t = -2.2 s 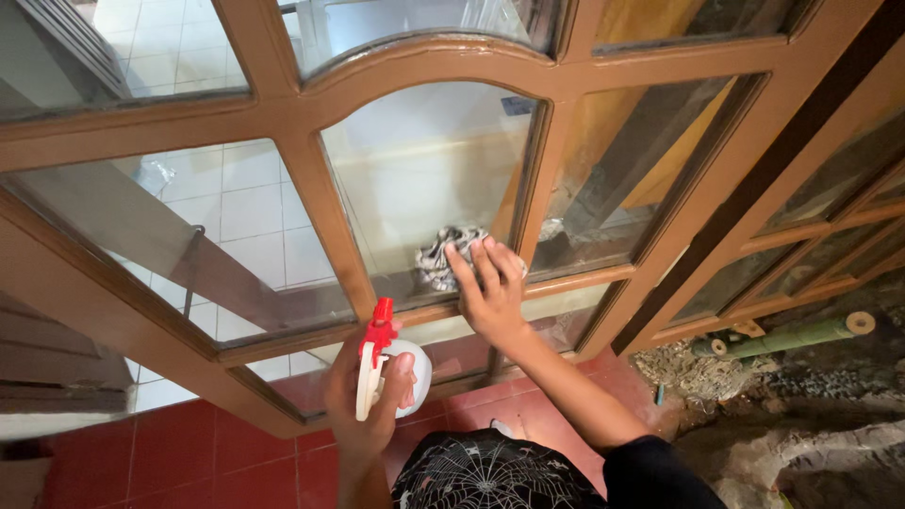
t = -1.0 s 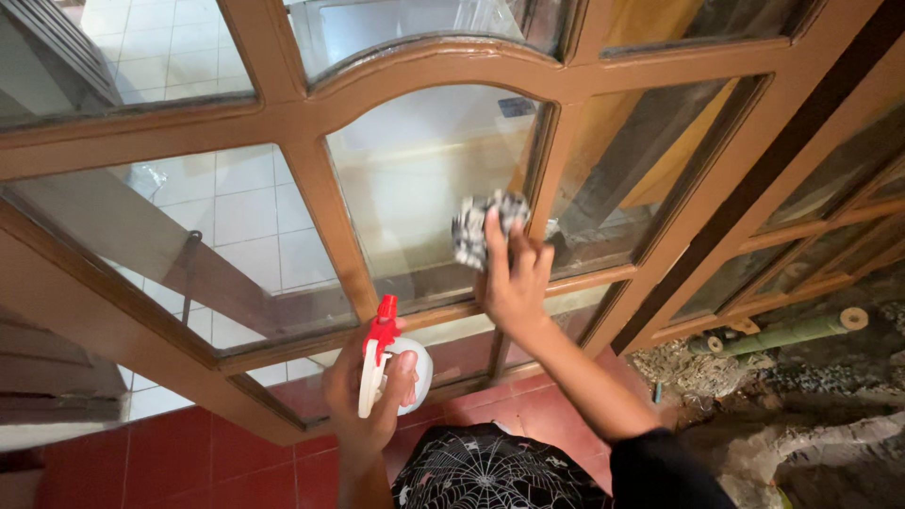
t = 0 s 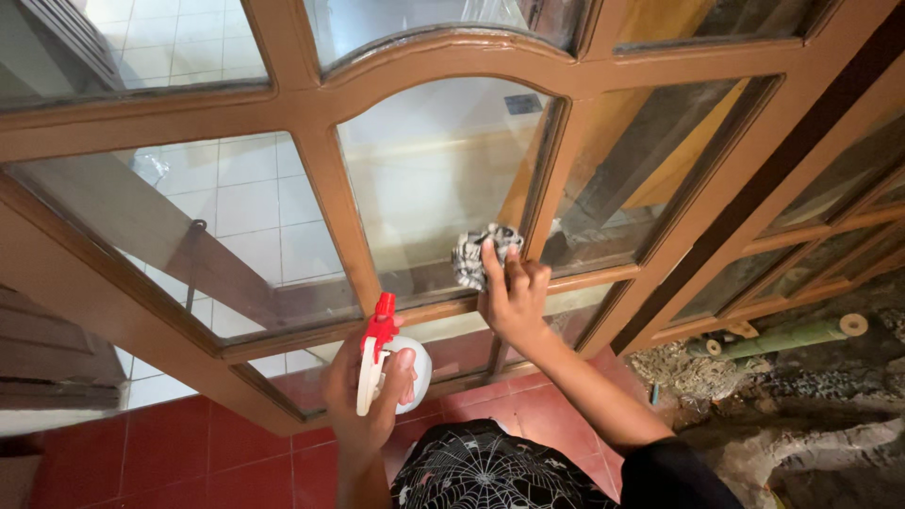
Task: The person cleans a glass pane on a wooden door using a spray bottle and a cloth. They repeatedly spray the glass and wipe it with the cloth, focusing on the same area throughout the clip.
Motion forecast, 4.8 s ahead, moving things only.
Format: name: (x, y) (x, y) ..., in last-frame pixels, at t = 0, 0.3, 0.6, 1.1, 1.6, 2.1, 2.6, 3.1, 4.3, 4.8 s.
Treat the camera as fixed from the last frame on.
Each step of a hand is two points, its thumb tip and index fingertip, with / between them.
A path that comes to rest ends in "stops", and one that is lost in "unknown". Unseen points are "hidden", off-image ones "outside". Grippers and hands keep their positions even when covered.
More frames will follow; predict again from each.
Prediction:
white spray bottle with red nozzle: (389, 359) (387, 361) (379, 363) (374, 365) (364, 367) (371, 363) (360, 370) (356, 371) (370, 369) (382, 369)
black and white checkered cloth: (486, 257) (495, 156) (445, 227) (482, 164) (433, 266) (444, 129) (447, 266) (414, 138) (447, 125) (490, 213)
left hand: (406, 353)/(395, 319) (404, 355)/(393, 320) (397, 357)/(386, 324) (392, 359)/(380, 325) (382, 360)/(370, 328) (388, 358)/(377, 326) (377, 363)/(366, 330) (375, 364)/(364, 333) (390, 366)/(377, 333) (400, 365)/(389, 330)
right hand: (498, 276)/(487, 246) (495, 197)/(496, 147) (470, 242)/(446, 214) (491, 201)/(484, 157) (453, 275)/(428, 259) (469, 169)/(442, 125) (467, 274)/(441, 256) (449, 164)/(407, 129) (485, 154)/(444, 103) (503, 240)/(492, 203)

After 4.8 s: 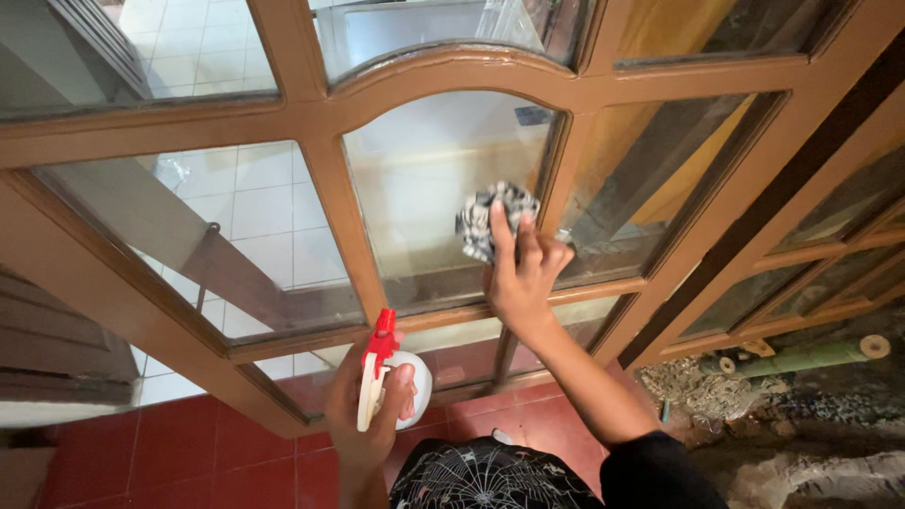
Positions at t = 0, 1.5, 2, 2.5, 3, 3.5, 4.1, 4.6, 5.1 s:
white spray bottle with red nozzle: (386, 373) (386, 371) (376, 381) (375, 373) (380, 376) (384, 376) (385, 377) (371, 377) (367, 385)
black and white checkered cloth: (496, 221) (485, 305) (420, 317) (476, 302) (481, 195) (477, 235) (472, 151) (416, 262) (403, 165)
left hand: (404, 370)/(394, 335) (403, 369)/(395, 336) (392, 375)/(384, 343) (394, 369)/(386, 337) (398, 373)/(388, 340) (402, 374)/(392, 341) (402, 374)/(394, 341) (389, 373)/(379, 341) (385, 381)/(376, 347)
right hand: (509, 247)/(498, 211) (500, 329)/(485, 297) (429, 351)/(410, 311) (487, 325)/(473, 294) (499, 226)/(481, 186) (498, 256)/(474, 226) (497, 195)/(471, 142) (438, 271)/(404, 254) (434, 190)/(395, 159)

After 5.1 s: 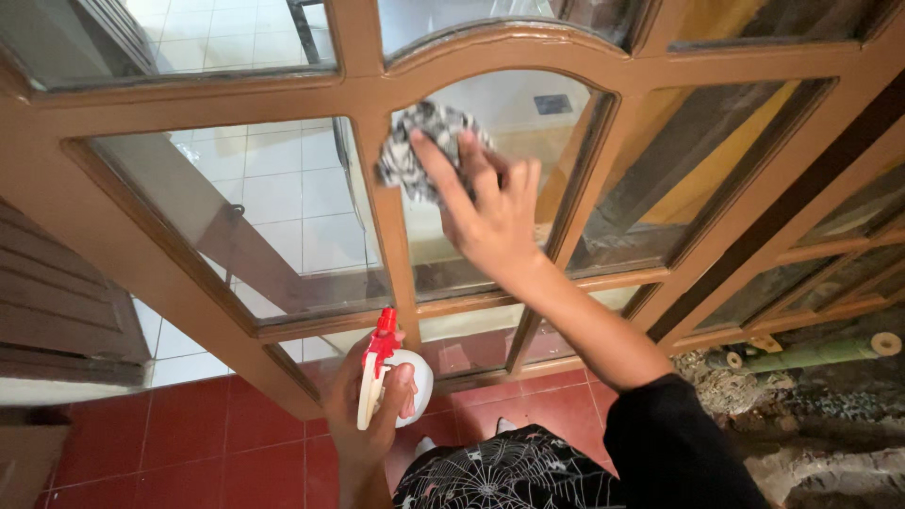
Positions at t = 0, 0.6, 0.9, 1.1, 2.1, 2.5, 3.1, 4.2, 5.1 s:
white spray bottle with red nozzle: (387, 372) (386, 371) (386, 368) (390, 367) (409, 360) (412, 358) (399, 363) stops
black and white checkered cloth: (428, 150) (434, 287) (427, 218) (416, 157) (515, 202) (503, 265) (486, 296) (500, 295) (501, 139)
left hand: (405, 368)/(396, 334) (403, 368)/(392, 334) (404, 364)/(395, 332) (406, 363)/(399, 331) (426, 356)/(417, 324) (429, 355)/(422, 323) (415, 359)/(408, 327) stops
right hand: (458, 177)/(422, 143) (452, 304)/(423, 285) (442, 232)/(418, 211) (441, 178)/(407, 149) (527, 226)/(517, 190) (513, 285)/(503, 256) (495, 321)/(479, 289) (508, 324)/(498, 285) (514, 185)/(503, 129)

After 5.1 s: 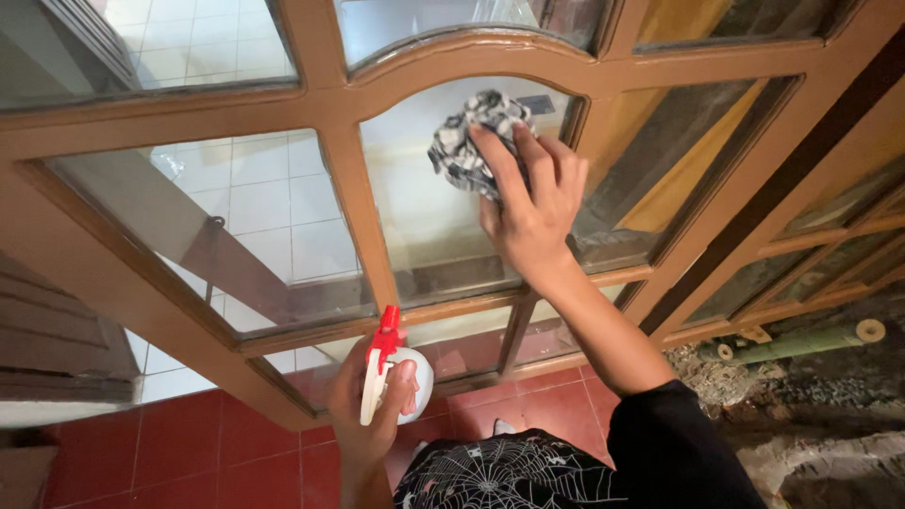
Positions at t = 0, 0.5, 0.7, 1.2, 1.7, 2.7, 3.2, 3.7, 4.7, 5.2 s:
black and white checkered cloth: (479, 141) (391, 153) (398, 198) (430, 277) (457, 135) (494, 126) (489, 237) (483, 187) (383, 173) (406, 284)
right hand: (495, 186)/(480, 131) (411, 196)/(387, 146) (416, 235)/(394, 193) (450, 291)/(423, 272) (474, 181)/(451, 131) (508, 162)/(493, 106) (499, 260)/(485, 231) (496, 215)/(479, 177) (408, 203)/(375, 172) (421, 305)/(401, 282)

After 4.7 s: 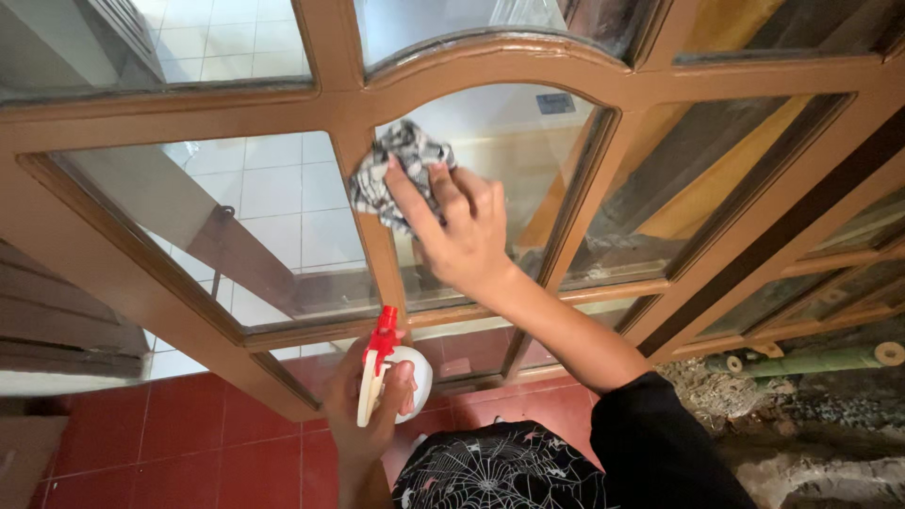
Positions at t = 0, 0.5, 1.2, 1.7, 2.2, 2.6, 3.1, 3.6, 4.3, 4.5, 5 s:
white spray bottle with red nozzle: (386, 369) (390, 369) (402, 368) (408, 371) (407, 371) (407, 372) (406, 373) (405, 372) (398, 373) stops
black and white checkered cloth: (400, 174) (416, 285) (450, 308) (494, 293) (493, 138) (475, 262) (494, 142) (464, 274) (464, 161) (440, 257) (439, 201)
left hand: (404, 365)/(394, 333) (407, 367)/(398, 333) (419, 367)/(409, 333) (426, 369)/(417, 335) (423, 371)/(417, 335) (425, 370)/(418, 335) (424, 372)/(418, 336) (423, 371)/(415, 336) (415, 372)/(407, 337) stops
right hand: (424, 206)/(392, 172) (430, 307)/(411, 284) (467, 337)/(451, 300) (506, 316)/(491, 286) (505, 188)/(494, 136) (488, 276)/(470, 254) (511, 191)/(494, 139) (475, 287)/(457, 265) (487, 195)/(457, 156) (465, 261)/(435, 247) (462, 223)/(434, 194)

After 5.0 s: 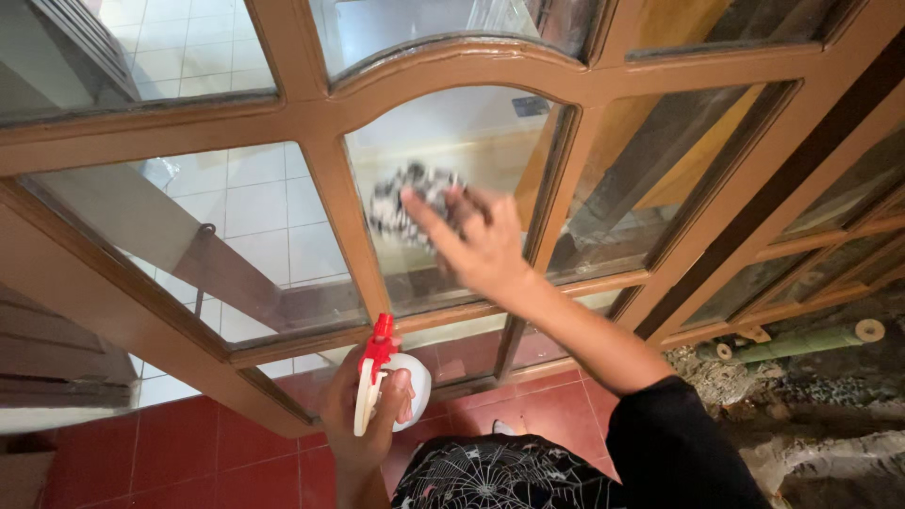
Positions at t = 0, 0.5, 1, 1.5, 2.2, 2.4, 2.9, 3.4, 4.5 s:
white spray bottle with red nozzle: (385, 378) (388, 373) (395, 369) (399, 363) (452, 366) (456, 365) (453, 362) (462, 363) (460, 365)
black and white checkered cloth: (416, 205) (461, 250) (497, 178) (490, 239) (526, 318) (524, 311) (516, 305) stops
left hand: (400, 373)/(393, 340) (405, 370)/(396, 336) (413, 367)/(407, 333) (416, 361)/(407, 329) (479, 374)/(471, 347) (486, 372)/(474, 346) (481, 363)/(469, 352) (492, 369)/(479, 342) (492, 374)/(477, 340)
right hand: (440, 225)/(409, 199) (466, 273)/(456, 246) (501, 216)/(500, 171) (492, 264)/(493, 230) (532, 311)/(521, 291) (535, 301)/(516, 285) (525, 292)/(507, 284) (528, 290)/(510, 280) (525, 288)/(512, 268)

